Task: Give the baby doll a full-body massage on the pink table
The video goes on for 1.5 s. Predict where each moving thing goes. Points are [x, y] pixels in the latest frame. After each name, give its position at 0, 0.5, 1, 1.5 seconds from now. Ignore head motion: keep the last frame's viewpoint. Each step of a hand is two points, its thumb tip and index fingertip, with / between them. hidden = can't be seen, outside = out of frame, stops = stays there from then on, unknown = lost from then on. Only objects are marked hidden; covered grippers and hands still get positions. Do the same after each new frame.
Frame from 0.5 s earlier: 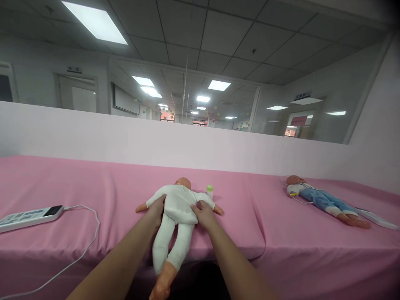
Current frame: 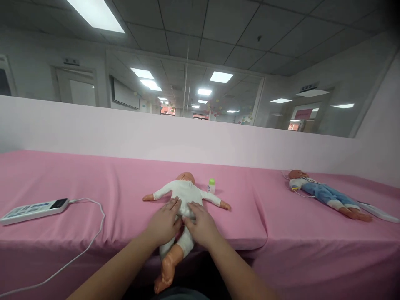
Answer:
left hand: [179, 220]/[180, 201] [172, 228]/[181, 203] [182, 233]/[186, 214] [185, 221]/[186, 203]
right hand: [186, 219]/[189, 203] [189, 234]/[189, 204] [184, 241]/[185, 213] [185, 222]/[184, 204]

